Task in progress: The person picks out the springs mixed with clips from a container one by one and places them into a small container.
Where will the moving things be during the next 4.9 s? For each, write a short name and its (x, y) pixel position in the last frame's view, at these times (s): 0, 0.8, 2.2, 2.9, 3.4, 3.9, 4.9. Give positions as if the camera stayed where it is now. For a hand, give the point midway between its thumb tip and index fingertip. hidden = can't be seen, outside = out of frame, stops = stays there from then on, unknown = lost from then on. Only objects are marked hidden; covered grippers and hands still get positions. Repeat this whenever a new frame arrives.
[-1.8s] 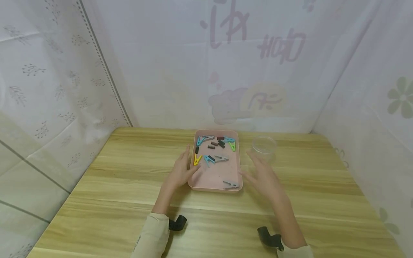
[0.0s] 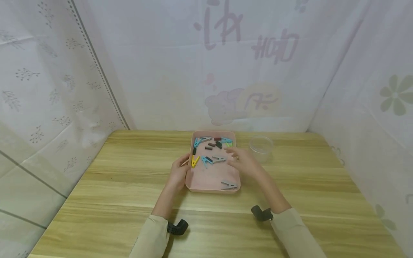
right hand: (233, 155) (227, 153) (218, 157) (216, 159) (216, 159) (218, 160) (217, 156)

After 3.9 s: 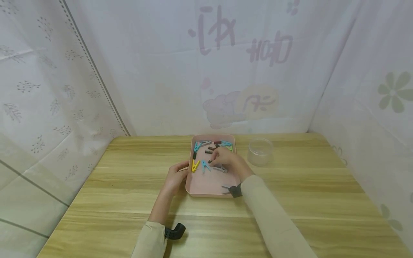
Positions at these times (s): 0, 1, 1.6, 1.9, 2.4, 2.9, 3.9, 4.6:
small dark spring: (210, 162) (209, 157) (210, 155) (210, 153) (212, 152) (215, 150) (220, 150) (221, 149)
right hand: (218, 163) (217, 160) (218, 157) (219, 156) (222, 155) (224, 153) (229, 152) (230, 151)

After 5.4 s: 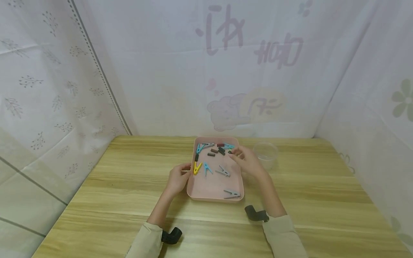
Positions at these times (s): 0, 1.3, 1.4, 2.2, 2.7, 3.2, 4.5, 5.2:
small dark spring: (230, 152) (237, 148) (238, 148) (246, 146) (251, 146) (256, 145) (263, 146) (265, 147)
right hand: (238, 155) (245, 151) (246, 151) (253, 148) (258, 148) (263, 146) (272, 147) (274, 149)

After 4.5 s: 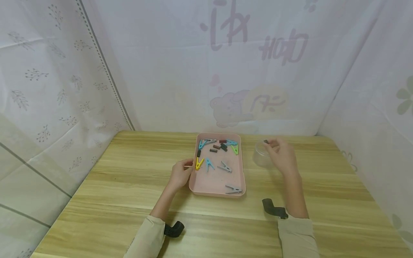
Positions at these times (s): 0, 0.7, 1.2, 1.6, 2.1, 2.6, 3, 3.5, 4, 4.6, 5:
small dark spring: (266, 142) (268, 143) (268, 145) (268, 146) (270, 158) stops
right hand: (274, 143) (276, 145) (276, 147) (275, 148) (276, 147) (277, 145) (276, 144) (275, 143) (273, 142) (268, 141) (261, 139)

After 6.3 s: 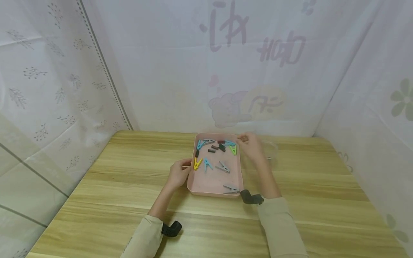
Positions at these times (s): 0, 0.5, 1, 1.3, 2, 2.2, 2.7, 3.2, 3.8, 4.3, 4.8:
right hand: (245, 139) (242, 138) (239, 139) (237, 139) (232, 139) (231, 141) (229, 147) (230, 150) (230, 150) (228, 146) (227, 144)

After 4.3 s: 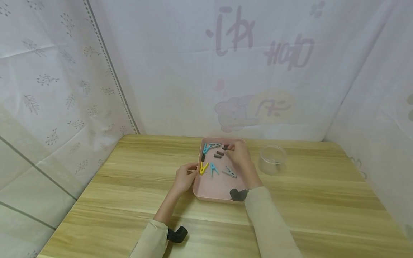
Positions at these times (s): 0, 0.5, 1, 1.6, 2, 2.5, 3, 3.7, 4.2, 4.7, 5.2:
small dark spring: (225, 148) (224, 146) (224, 144) (225, 142) (226, 144) (227, 146) (228, 145) (230, 146) (233, 147) (236, 148) (237, 149)
right hand: (235, 151) (233, 149) (232, 147) (233, 145) (234, 146) (236, 148) (238, 147) (240, 148) (242, 149) (244, 150) (246, 151)

